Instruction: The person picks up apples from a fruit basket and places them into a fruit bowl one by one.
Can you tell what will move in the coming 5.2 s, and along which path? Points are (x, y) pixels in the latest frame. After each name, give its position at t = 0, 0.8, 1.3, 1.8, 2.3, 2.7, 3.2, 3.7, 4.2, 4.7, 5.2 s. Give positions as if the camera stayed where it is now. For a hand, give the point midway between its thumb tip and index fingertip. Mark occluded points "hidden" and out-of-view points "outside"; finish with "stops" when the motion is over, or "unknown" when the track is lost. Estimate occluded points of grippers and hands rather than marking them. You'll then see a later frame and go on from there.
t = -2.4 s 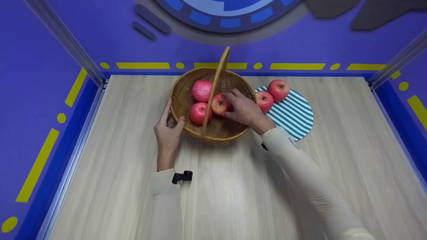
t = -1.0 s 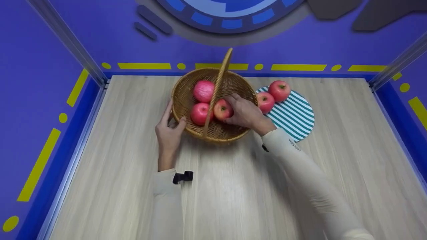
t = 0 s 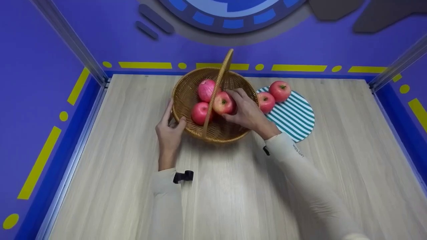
red and yellow apple: (223, 103) (233, 100) (241, 98) (254, 99) (263, 100) (272, 101) (289, 99) (294, 103) (290, 107) (289, 109) (287, 110)
right hand: (227, 105) (237, 102) (245, 101) (259, 102) (267, 103) (277, 103) (292, 102) (297, 105) (294, 109) (293, 110) (292, 111)

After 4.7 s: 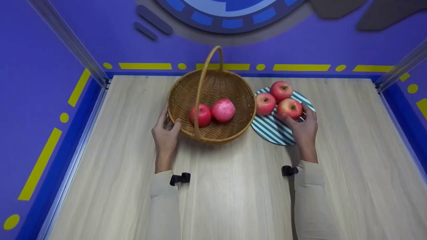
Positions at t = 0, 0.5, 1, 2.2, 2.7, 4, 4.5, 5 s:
right hand: (295, 111) (293, 112) (293, 113) (296, 110) (303, 108) (279, 104) (261, 97) (240, 98)

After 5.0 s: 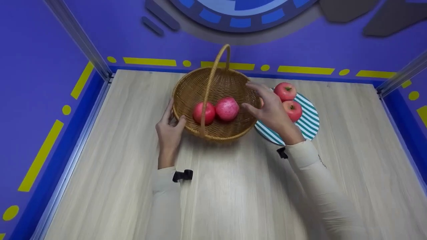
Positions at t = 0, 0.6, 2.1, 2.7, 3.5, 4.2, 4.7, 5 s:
large pink apple: (227, 109) (227, 109) (228, 113) (228, 108) (238, 107) (247, 107) (259, 105) (268, 104)
right hand: (246, 98) (231, 106) (227, 115) (230, 111) (241, 109) (251, 110) (264, 108) (273, 108)

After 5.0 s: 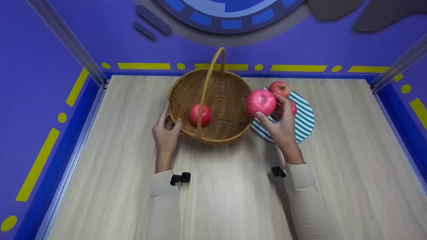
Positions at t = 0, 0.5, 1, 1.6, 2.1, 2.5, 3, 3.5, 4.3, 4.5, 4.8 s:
large pink apple: (262, 103) (270, 104) (281, 104) (298, 102) (307, 103) (312, 105) (314, 107) (312, 111) stops
right hand: (267, 106) (275, 107) (286, 107) (302, 106) (311, 107) (316, 109) (318, 111) (317, 114) (315, 116) stops

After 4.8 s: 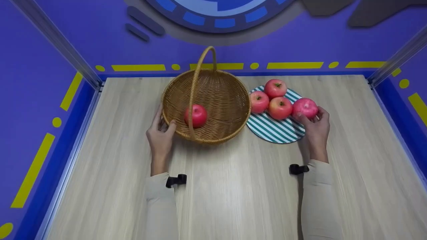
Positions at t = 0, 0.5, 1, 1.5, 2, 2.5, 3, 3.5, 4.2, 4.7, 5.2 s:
right hand: (311, 113) (311, 112) (316, 110) (319, 106) (309, 105) (299, 106) (282, 106) (265, 106) (245, 104) (230, 104) (222, 106)

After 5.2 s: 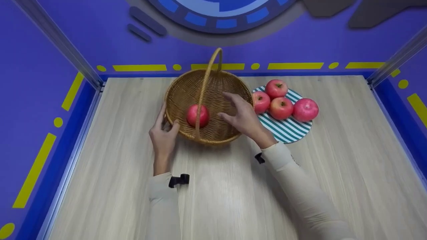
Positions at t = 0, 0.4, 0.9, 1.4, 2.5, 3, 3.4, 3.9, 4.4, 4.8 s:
red apple: (197, 116) (197, 116) (197, 116) (197, 116) (216, 126) (215, 126) (215, 130) (215, 130) (214, 123) (219, 117)
right hand: (224, 106) (222, 107) (217, 112) (216, 117) (213, 122) (214, 124) (213, 125) (215, 132) (214, 125) (218, 119)

